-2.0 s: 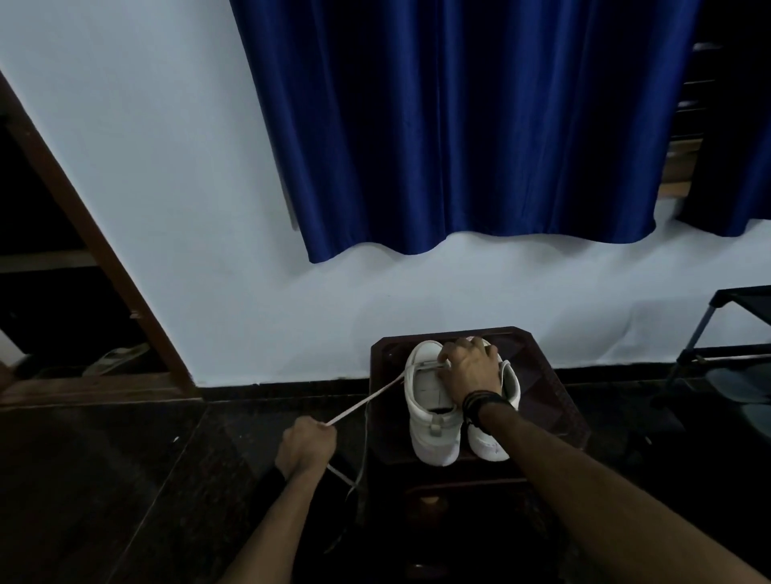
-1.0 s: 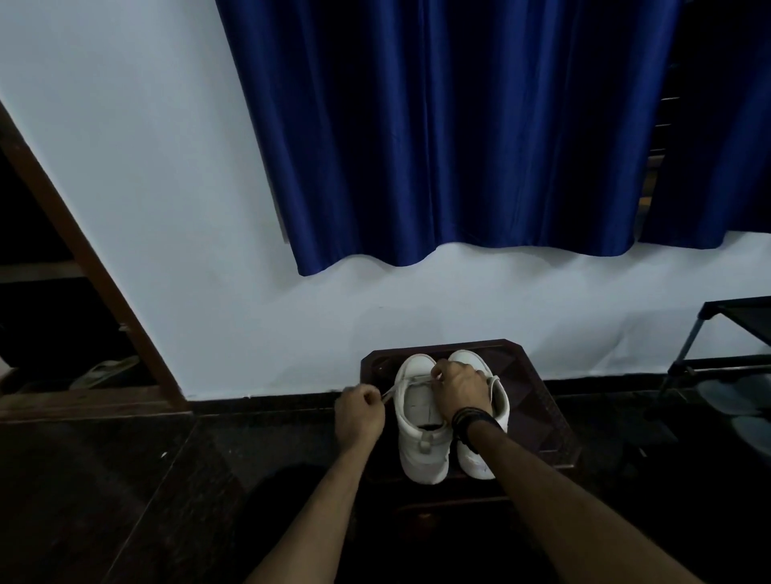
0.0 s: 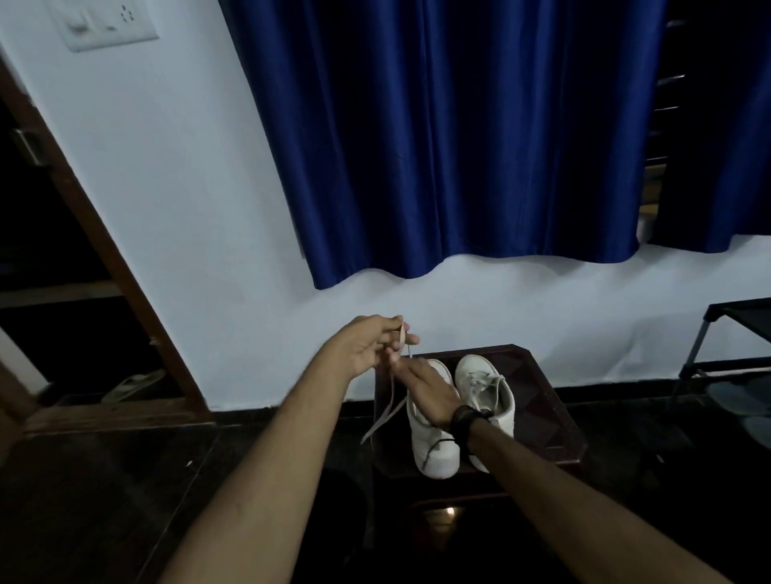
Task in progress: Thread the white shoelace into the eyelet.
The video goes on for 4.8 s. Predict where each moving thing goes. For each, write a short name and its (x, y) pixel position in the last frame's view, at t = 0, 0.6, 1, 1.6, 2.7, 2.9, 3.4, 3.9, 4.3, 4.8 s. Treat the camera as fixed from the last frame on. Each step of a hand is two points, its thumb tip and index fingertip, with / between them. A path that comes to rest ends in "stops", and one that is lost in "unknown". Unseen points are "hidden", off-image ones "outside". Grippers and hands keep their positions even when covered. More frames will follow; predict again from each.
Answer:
white shoelace: (394, 376) (383, 350) (398, 397) (396, 404) (374, 413) (367, 420) (423, 382) (430, 382) (435, 383) (372, 418)
left hand: (402, 321)/(408, 331) (334, 361)/(333, 362) (437, 317)/(441, 351) (412, 357)/(417, 361) (431, 376)/(429, 378) (418, 377)/(418, 379) (424, 379)/(427, 377) (425, 381)/(429, 381) (425, 383)/(428, 382) (431, 381)/(429, 390)
right hand: (390, 359)/(382, 379) (473, 302)/(471, 323) (419, 341)/(423, 347) (446, 366)/(454, 373) (438, 375)/(454, 382) (430, 374)/(437, 383) (456, 389)/(448, 392) (447, 386)/(444, 389) (440, 385)/(436, 385) (449, 383)/(444, 390)

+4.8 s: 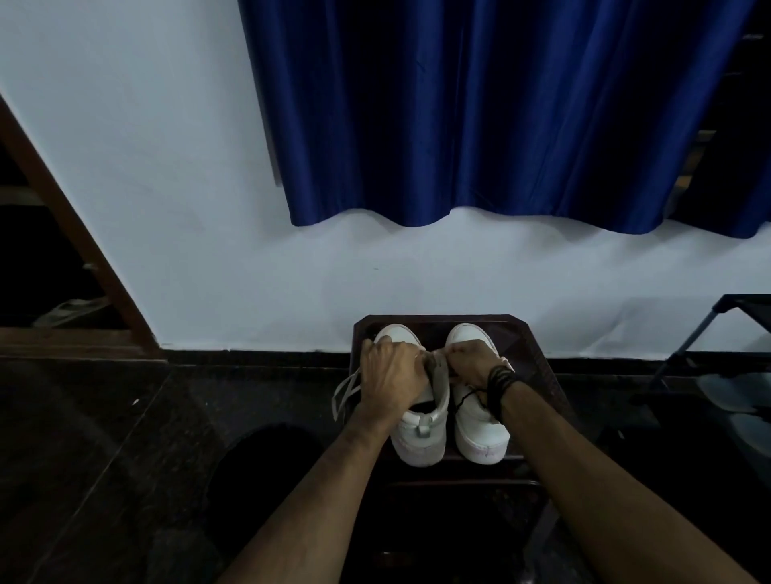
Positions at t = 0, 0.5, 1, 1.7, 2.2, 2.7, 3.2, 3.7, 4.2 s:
white shoelace: (347, 388) (452, 337) (524, 363) (433, 354) (489, 310) (466, 354) (454, 354) (461, 361) (513, 333)
left hand: (422, 353)/(417, 362) (422, 366)/(416, 366) (426, 362)/(415, 373) (416, 362)/(411, 362) (420, 358)/(400, 346) (421, 355)/(401, 349) (389, 368)/(385, 354) (396, 369)/(387, 349) (493, 343)/(498, 350)
right hand: (441, 356)/(435, 363) (490, 316)/(482, 315) (549, 323)/(540, 327) (445, 345)/(444, 356) (541, 282)/(531, 280) (483, 317)/(498, 330) (505, 339)/(512, 325) (515, 338)/(517, 358) (507, 282)/(502, 268)

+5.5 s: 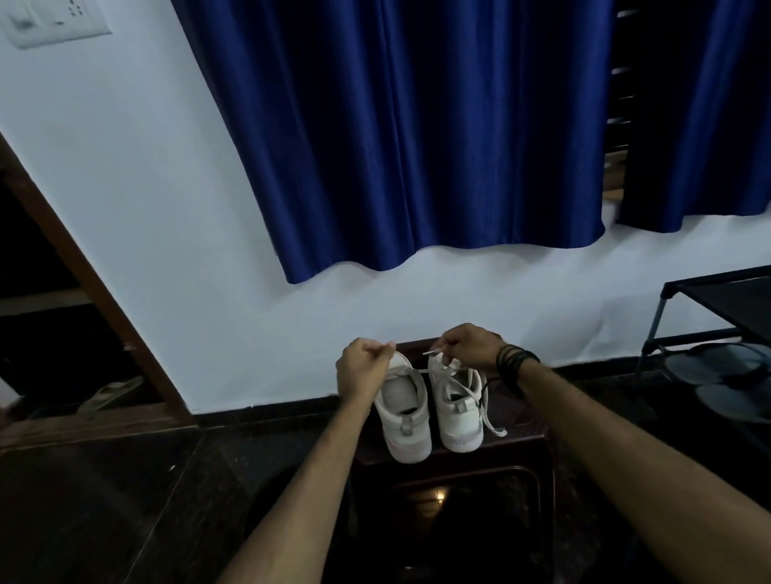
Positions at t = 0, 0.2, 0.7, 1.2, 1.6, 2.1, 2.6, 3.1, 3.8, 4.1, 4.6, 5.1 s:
white shoelace: (443, 373) (447, 374) (394, 371) (390, 380) (387, 380) (387, 381) (391, 378) (367, 384) (385, 380) (376, 383) (347, 419) (379, 388)
left hand: (394, 344)/(385, 350) (385, 381)/(377, 379) (376, 386)/(376, 384) (376, 392)/(381, 385) (380, 390)/(385, 383) (381, 389)/(387, 381) (381, 379)/(388, 383) (325, 388)/(337, 389) (383, 390)/(390, 386) (357, 388)/(365, 390) (295, 449)/(291, 445) (374, 390)/(379, 400)
right hand: (445, 347)/(437, 355) (438, 352)/(431, 359) (410, 367)/(402, 372) (400, 373)/(396, 374) (398, 374)/(393, 374) (400, 377)/(396, 377) (399, 374)/(398, 376) (402, 374)/(409, 371) (399, 372)/(400, 371) (404, 375)/(406, 370) (410, 386)/(414, 381) (409, 386)/(416, 382)

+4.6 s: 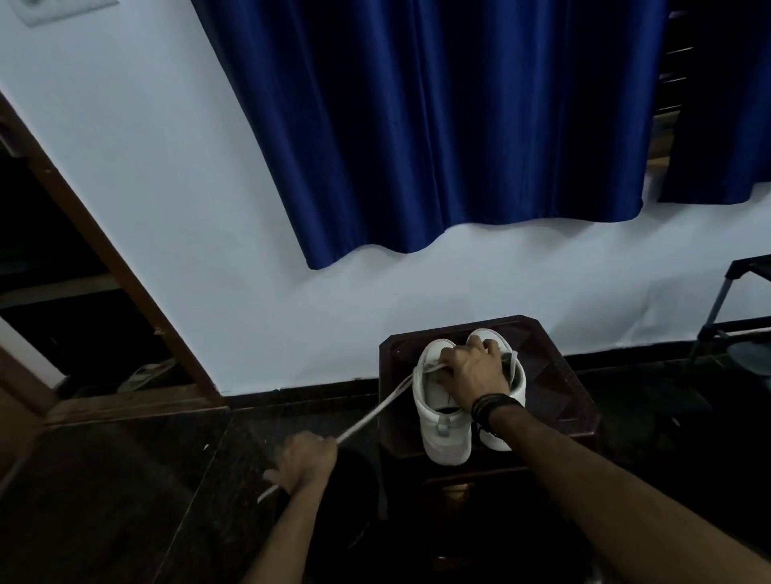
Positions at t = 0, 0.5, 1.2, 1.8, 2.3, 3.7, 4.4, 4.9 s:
white shoelace: (376, 411) (410, 379) (393, 400) (388, 366) (390, 345) (436, 365) (442, 368) (448, 369)
left hand: (323, 441)/(319, 437) (405, 382)/(410, 392) (388, 423)/(395, 425) (371, 359)/(370, 374) (384, 315)/(390, 311) (423, 365)/(436, 369) (429, 377)/(438, 383) (435, 374)/(443, 377)
right hand: (443, 378)/(447, 372) (442, 378)/(449, 373) (453, 372)/(445, 362) (458, 374)/(450, 361) (393, 355)/(383, 375) (447, 372)/(457, 369) (473, 374)/(458, 372) (465, 375)/(455, 368)

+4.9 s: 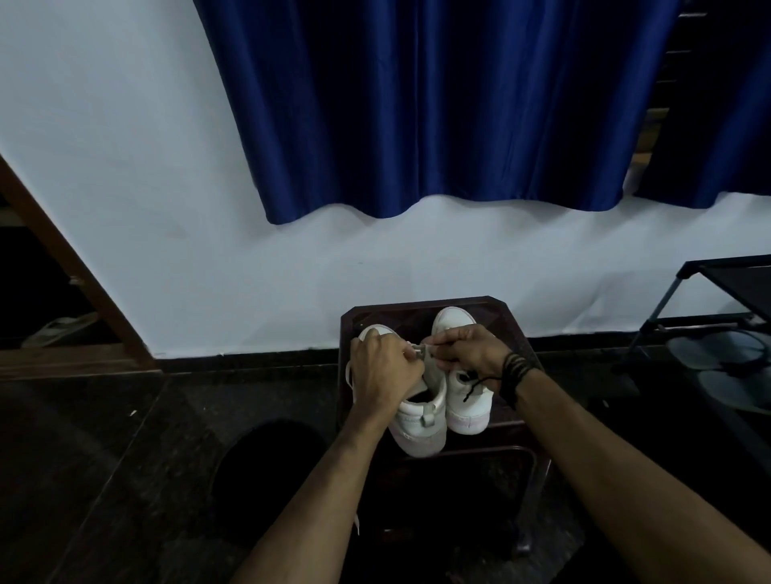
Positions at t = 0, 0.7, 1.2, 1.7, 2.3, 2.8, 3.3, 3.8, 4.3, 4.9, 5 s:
white shoelace: (419, 348) (418, 348) (421, 348) (416, 346) (417, 348) (415, 347) (418, 345) (422, 349) (349, 376) (481, 311) (501, 318)
left hand: (405, 352)/(413, 355) (403, 352)/(409, 362) (407, 342)/(411, 354) (403, 354)/(415, 357) (413, 349)/(408, 360) (409, 351)/(412, 355) (404, 353)/(411, 357) (412, 354)/(409, 367) (411, 362)/(409, 371) (416, 353)/(412, 363) (415, 356)/(411, 361)
right hand: (436, 355)/(426, 346) (426, 349)/(419, 342) (426, 349)/(421, 345) (445, 353)/(426, 347) (430, 351)/(421, 344) (417, 345)/(421, 344) (432, 350)/(430, 344) (427, 350)/(438, 331) (429, 348)/(432, 331) (533, 284)/(555, 263) (561, 278)/(583, 258)

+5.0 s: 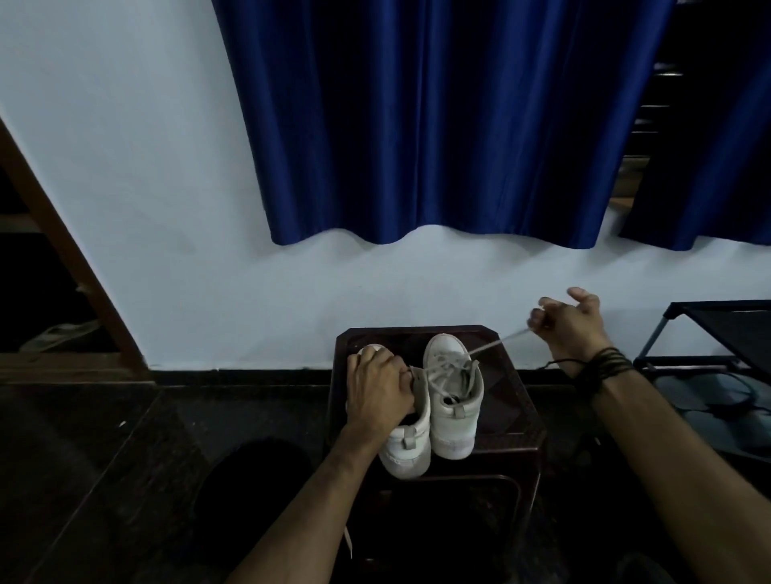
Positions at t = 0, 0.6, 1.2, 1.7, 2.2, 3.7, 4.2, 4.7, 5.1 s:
white shoelace: (488, 346) (408, 368) (473, 331) (407, 373) (420, 368) (457, 355) (448, 354) (442, 373) (445, 370)
left hand: (404, 378)/(400, 383) (398, 379)/(400, 376) (410, 378)/(403, 373) (387, 390)/(379, 378) (384, 385)/(374, 364) (377, 372)/(368, 385) (407, 374)/(405, 383) (400, 394)/(397, 389) (399, 393)/(401, 391)
right hand: (546, 310)/(566, 292) (415, 364)/(408, 367) (533, 302)/(515, 295) (435, 380)/(421, 383) (442, 358)/(437, 363) (466, 305)/(453, 305) (483, 304)/(463, 302) (470, 336)/(462, 328) (488, 309)/(460, 338)

